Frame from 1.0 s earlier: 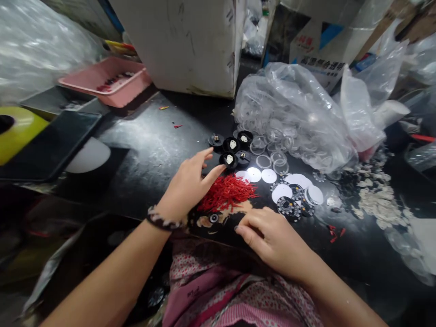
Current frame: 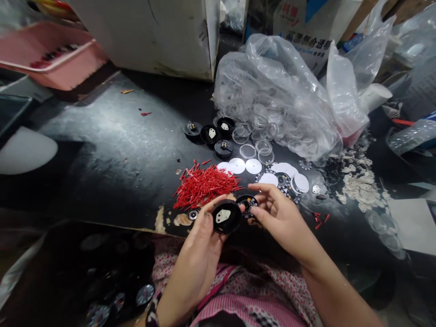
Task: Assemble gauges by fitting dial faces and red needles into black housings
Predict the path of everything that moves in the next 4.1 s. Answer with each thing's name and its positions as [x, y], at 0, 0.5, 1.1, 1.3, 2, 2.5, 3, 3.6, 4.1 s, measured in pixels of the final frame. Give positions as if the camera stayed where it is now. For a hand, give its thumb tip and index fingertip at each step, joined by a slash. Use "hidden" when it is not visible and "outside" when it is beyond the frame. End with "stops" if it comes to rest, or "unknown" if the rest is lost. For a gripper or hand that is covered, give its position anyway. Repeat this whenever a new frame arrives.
black gauge housing: [226, 217] [235, 212] [200, 224] [185, 220] [200, 203] [225, 204] [222, 216] [227, 207] [225, 205]
black printed dial face: [247, 206] [238, 214] [202, 225] [187, 221] [201, 203] [228, 206] stops
red gauge needle: hidden hidden hidden hidden [221, 214] [229, 211] hidden hidden [226, 205]
left hand: [209, 207]/[225, 199] [230, 214]/[234, 198] [204, 227]/[206, 213] [186, 220]/[186, 206] [206, 208]/[201, 188] [229, 213]/[227, 199] [227, 224]/[225, 208] [219, 210]/[227, 198] [213, 201]/[223, 195]
right hand: [252, 209]/[246, 189] [245, 204]/[241, 204] [228, 214]/[222, 213] [221, 196]/[224, 198] [229, 212]/[228, 218] [236, 211]/[237, 223] [234, 221]/[239, 237] [235, 207]/[232, 216] [267, 158]/[264, 146]

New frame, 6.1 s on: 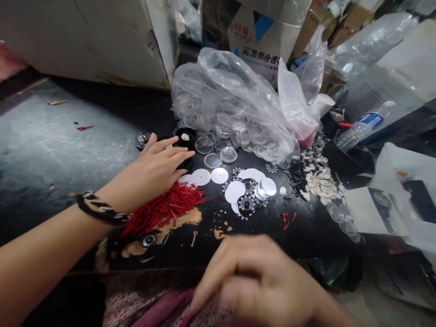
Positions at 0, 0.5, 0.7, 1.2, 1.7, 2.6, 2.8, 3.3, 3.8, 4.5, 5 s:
black gauge housing: [184, 162] [175, 244] [179, 232] [195, 224] [197, 233] [141, 242] [153, 233] [177, 224] [182, 226] [188, 224] [189, 220]
black printed dial face: hidden [238, 203] [216, 220] [198, 226] [198, 235] [139, 242] [152, 233] [176, 225] [184, 229] [189, 226] [189, 219]
red gauge needle: hidden hidden hidden hidden hidden [172, 227] [176, 230] [177, 233] [186, 233] [187, 225] [188, 220]
left hand: [184, 157]/[192, 152] [156, 229]/[181, 218] [158, 224]/[184, 211] [188, 234]/[192, 211] [195, 239]/[201, 217] [139, 243]/[148, 228] [152, 235]/[164, 222] [170, 228]/[168, 208] [184, 237]/[185, 220] [181, 235]/[184, 213] [178, 225]/[183, 209]

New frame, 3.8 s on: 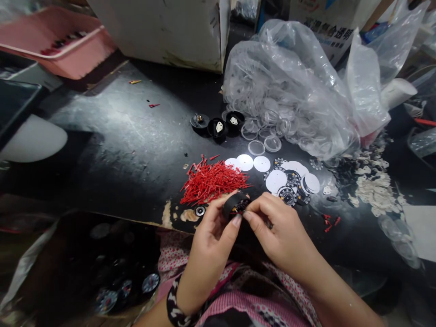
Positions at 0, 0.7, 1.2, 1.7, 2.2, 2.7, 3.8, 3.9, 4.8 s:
black gauge housing: [236, 204] [238, 204] [239, 200] [242, 193] [252, 206] [254, 212] [150, 274] hidden hidden
black gauge housing: [234, 121] [234, 121] [234, 121] [234, 121] [234, 121] [234, 121] [234, 121] [234, 121] [215, 145]
black printed dial face: [239, 207] [241, 206] [240, 200] [243, 194] [253, 208] hidden hidden hidden hidden
red gauge needle: [240, 212] [240, 204] [240, 200] [243, 193] hidden hidden hidden hidden hidden
clear plastic lens: hidden hidden [272, 154] [246, 184] [253, 207] [255, 214] hidden hidden hidden
left hand: [240, 214]/[239, 200] [235, 212]/[235, 193] [232, 203]/[235, 189] [230, 189]/[242, 184] [250, 206]/[251, 187] [260, 218]/[260, 193] [168, 272]/[176, 248] unknown
right hand: [248, 213]/[249, 223] [248, 209]/[244, 211] [263, 160]/[263, 160] [252, 178]/[250, 164] [258, 184]/[251, 193] [261, 182]/[263, 204] [258, 206]/[258, 216] [250, 208]/[250, 219] [259, 201]/[256, 211]

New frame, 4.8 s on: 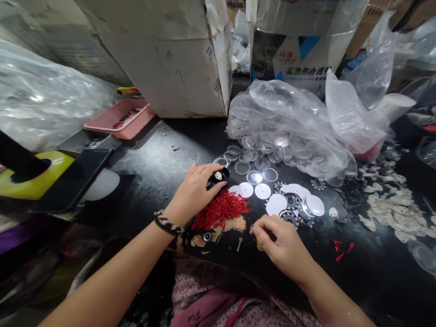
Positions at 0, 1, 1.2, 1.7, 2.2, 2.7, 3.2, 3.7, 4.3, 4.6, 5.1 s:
black gauge housing: [219, 176] [243, 240] [244, 245] [251, 236] [251, 228] [247, 241] [209, 236] [213, 226] [232, 228] [232, 233] [237, 229]
black printed dial face: hidden [293, 216] [289, 210] [284, 212] [255, 231] [247, 243] [210, 237] [213, 226] [234, 230] [236, 231] [239, 231]
red gauge needle: hidden hidden hidden hidden hidden hidden hidden [237, 222] [235, 234] [234, 233] [232, 231]
left hand: [225, 184]/[225, 170] [243, 245]/[243, 222] [231, 235]/[246, 230] [237, 224]/[254, 220] [242, 227]/[248, 217] [249, 245]/[249, 228] [208, 234]/[211, 223] [212, 224]/[219, 215] [235, 235]/[234, 221] [235, 237]/[235, 224] [233, 234]/[237, 218]
right hand: [254, 226]/[254, 235] [293, 214]/[292, 215] [297, 209]/[289, 208] [290, 208]/[284, 206] [265, 223]/[261, 223] [256, 239]/[255, 231] [237, 215]/[240, 216] [239, 225]/[243, 230] [241, 235]/[242, 244] [242, 238]/[246, 253] [244, 232]/[242, 237]

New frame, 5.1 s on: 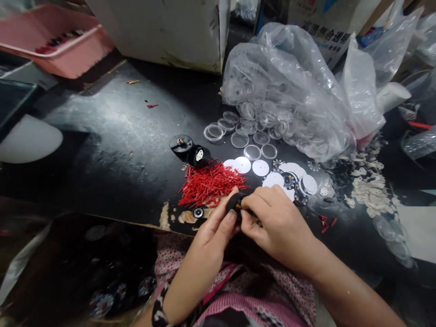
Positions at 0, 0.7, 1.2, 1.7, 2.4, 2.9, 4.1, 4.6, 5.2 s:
black gauge housing: [236, 205] [228, 207] [236, 203] [249, 219] [244, 220] [248, 225] hidden hidden hidden
black gauge housing: [199, 157] [199, 157] [199, 157] [199, 157] [199, 157] [199, 157] hidden [237, 206] [246, 206]
black printed dial face: [238, 208] [230, 208] [236, 205] [239, 211] [244, 221] hidden hidden hidden hidden
black printed dial face: hidden hidden hidden hidden hidden hidden [282, 195] [264, 205] [250, 212]
clear plastic lens: [269, 152] [272, 152] [234, 204] [248, 223] [242, 222] [248, 229] hidden hidden hidden
left hand: [233, 211]/[235, 194] [230, 202]/[232, 193] [227, 198]/[239, 190] [255, 226]/[255, 199] [243, 215]/[249, 195] [255, 227]/[258, 206] unknown
right hand: [245, 209]/[242, 214] [266, 155]/[268, 145] [252, 196]/[237, 181] [251, 190]/[256, 210] [250, 212]/[235, 197] [256, 197]/[254, 217] [280, 198]/[279, 187] [277, 206]/[266, 200] [266, 208]/[252, 202]

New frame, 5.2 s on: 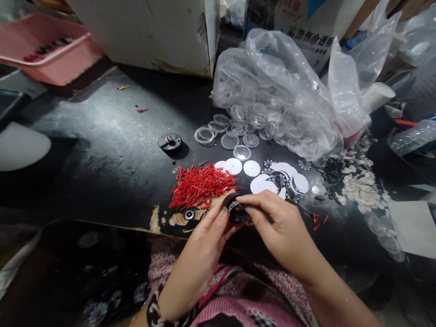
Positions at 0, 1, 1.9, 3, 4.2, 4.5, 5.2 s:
black gauge housing: [236, 206] [179, 227] [195, 205] [225, 218] [198, 196] [217, 202] [233, 219]
black printed dial face: [239, 212] [181, 229] [196, 204] hidden [199, 197] [219, 202] hidden
red gauge needle: hidden hidden [222, 209] hidden [199, 198] [220, 202] hidden
clear plastic lens: [242, 153] [242, 153] [242, 153] [242, 153] [237, 179] [224, 203] [235, 222]
left hand: [227, 208]/[234, 195] [184, 230]/[183, 214] [202, 206]/[204, 190] [228, 225]/[228, 207] [185, 197]/[203, 188] [203, 200]/[217, 191] [238, 223]/[239, 199]
right hand: [254, 207]/[240, 201] [215, 214]/[212, 214] [227, 210]/[227, 215] [237, 222]/[242, 238] [237, 178]/[235, 178] [235, 199]/[220, 185] [232, 196]/[231, 207]

